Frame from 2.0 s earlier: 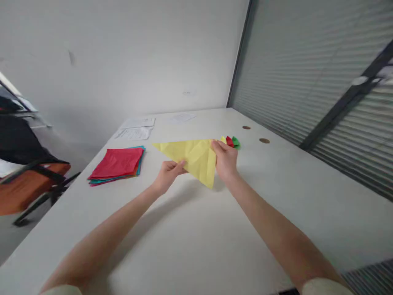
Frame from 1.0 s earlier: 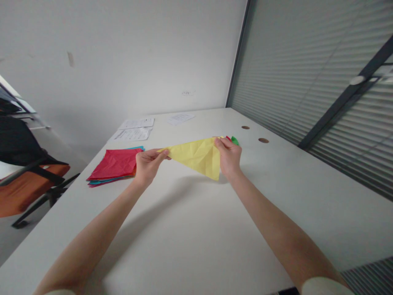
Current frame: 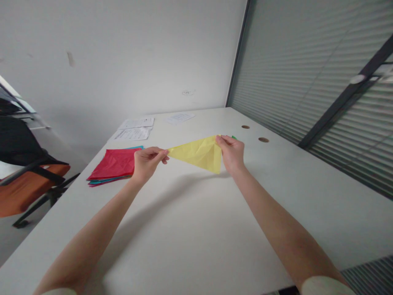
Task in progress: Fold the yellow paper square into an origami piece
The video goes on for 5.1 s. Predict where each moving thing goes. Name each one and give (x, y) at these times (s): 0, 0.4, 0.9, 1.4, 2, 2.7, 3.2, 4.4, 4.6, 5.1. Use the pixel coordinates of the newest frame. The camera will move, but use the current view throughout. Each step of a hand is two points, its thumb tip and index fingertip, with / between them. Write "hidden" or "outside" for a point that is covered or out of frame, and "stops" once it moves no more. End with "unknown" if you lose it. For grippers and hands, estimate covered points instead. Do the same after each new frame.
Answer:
yellow paper sheet: (201, 152) (201, 153) (201, 153) (202, 151) (202, 151) (202, 151) (202, 151) (203, 157) (204, 156) (210, 148)
left hand: (169, 151)/(167, 155) (167, 151)/(165, 153) (167, 151)/(164, 153) (165, 150)/(162, 153) (166, 149)/(161, 152) (166, 151)/(163, 152) (166, 150)/(161, 153) (177, 160)/(173, 161) (177, 161)/(168, 166) (170, 157)/(166, 149)
right hand: (215, 137)/(214, 141) (216, 136)/(214, 140) (216, 136)/(215, 137) (217, 135)/(215, 137) (218, 135)/(215, 137) (218, 135)/(215, 140) (219, 134)/(215, 140) (213, 138)/(212, 144) (213, 138)/(212, 143) (225, 132)/(223, 135)

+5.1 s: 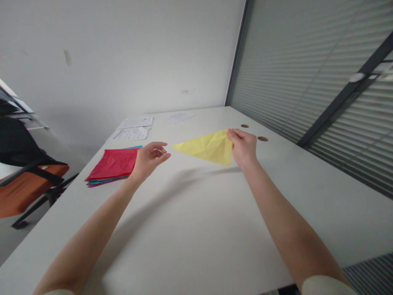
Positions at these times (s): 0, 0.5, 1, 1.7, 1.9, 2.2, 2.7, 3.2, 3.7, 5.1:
yellow paper sheet: (210, 147) (207, 151) (207, 150) (207, 158) (207, 156) (209, 158) (203, 160) (190, 168) (190, 169) (195, 176)
left hand: (170, 155)/(166, 148) (171, 154)/(167, 158) (167, 151)/(167, 151) (179, 165)/(176, 167) (179, 167)/(176, 169) (177, 169)/(175, 169) (182, 164)/(181, 154) (186, 160)/(183, 163) (187, 161)/(184, 163) (181, 174)/(187, 172)
right hand: (226, 130)/(224, 133) (221, 133)/(219, 136) (222, 131)/(221, 136) (214, 138)/(213, 143) (215, 138)/(214, 142) (216, 139)/(215, 142) (207, 144)/(205, 148) (191, 152)/(190, 156) (194, 150)/(192, 154) (200, 166)/(199, 168)

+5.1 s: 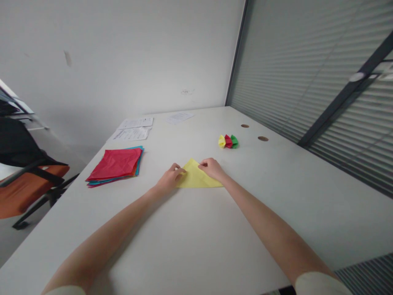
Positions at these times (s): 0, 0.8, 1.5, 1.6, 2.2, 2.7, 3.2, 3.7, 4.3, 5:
yellow paper sheet: (193, 177) (186, 175) (186, 172) (186, 172) (185, 175) (191, 175) (193, 174) (198, 170) (190, 174) (185, 175)
left hand: (180, 175)/(186, 173) (179, 177)/(183, 176) (184, 178)/(184, 174) (186, 180)/(184, 173) unknown
right hand: (199, 167)/(198, 169) (190, 173)/(188, 173) (186, 178)/(187, 179) (186, 179)/(186, 178) (187, 180)/(187, 173) (200, 194)/(201, 181) (221, 183)/(222, 183) (174, 177)/(173, 169) (195, 178)/(198, 166) (184, 181)/(187, 167)

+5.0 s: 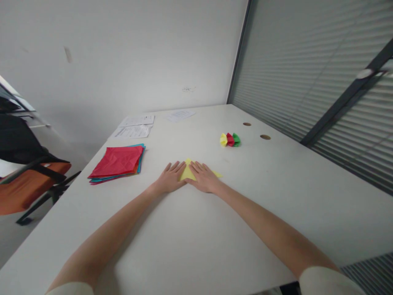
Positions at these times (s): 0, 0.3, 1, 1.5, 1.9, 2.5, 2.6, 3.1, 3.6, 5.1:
yellow paper sheet: (188, 173) (191, 172) (191, 172) (190, 169) (194, 163) (191, 166) (187, 167) (191, 168) (185, 167) (194, 167)
left hand: (188, 180)/(187, 165) (187, 178)/(185, 165) (191, 202)/(187, 178) (183, 192)/(181, 173) (192, 195)/(191, 174) (177, 196)/(176, 177) (177, 196)/(176, 177) (176, 196)/(176, 177) (176, 196)/(176, 177) (185, 170)/(184, 166)
right hand: (187, 179)/(190, 165) (197, 178)/(200, 164) (198, 177)/(199, 165) (196, 174)/(200, 162) (186, 185)/(186, 170) (201, 173)/(205, 157) (188, 175)/(191, 159) (200, 177)/(203, 163) (181, 169)/(185, 156) (204, 171)/(208, 160)

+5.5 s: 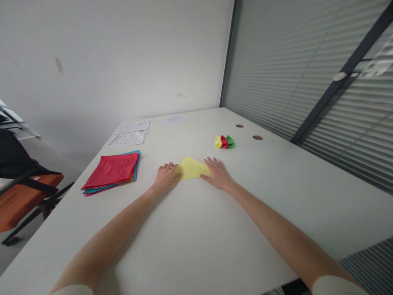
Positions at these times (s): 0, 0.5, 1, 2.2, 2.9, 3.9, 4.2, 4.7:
yellow paper sheet: (190, 170) (191, 170) (189, 159) (189, 166) (189, 164) (186, 156) (185, 156) (184, 161)
left hand: (181, 173)/(179, 167) (191, 182)/(191, 179) (179, 158)/(180, 159) (182, 164)/(181, 161) (183, 169)/(185, 160) (183, 163)/(183, 162) (182, 162)/(183, 163) (180, 160)/(180, 159)
right hand: (200, 176)/(203, 161) (199, 179)/(199, 180) (219, 155)/(217, 145) (209, 166)/(205, 163) (207, 165)/(205, 160) (203, 168)/(204, 169) (205, 164)/(205, 165) (205, 165)/(205, 166)

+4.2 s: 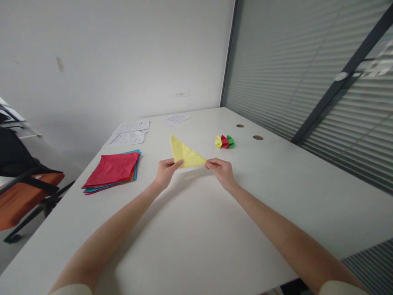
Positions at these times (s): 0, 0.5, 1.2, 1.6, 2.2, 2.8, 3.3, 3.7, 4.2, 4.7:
yellow paper sheet: (185, 156) (184, 160) (183, 163) (184, 163) (193, 171) stops
left hand: (182, 162)/(183, 162) (180, 159)/(180, 159) (169, 150)/(164, 145) (171, 151)/(170, 149) (188, 154)/(186, 151) (189, 148)/(188, 149) stops
right hand: (205, 164)/(205, 165) (204, 164)/(205, 165) (204, 166)/(205, 166) (204, 165)/(204, 163) (189, 160)/(190, 162) (188, 154)/(190, 160) stops

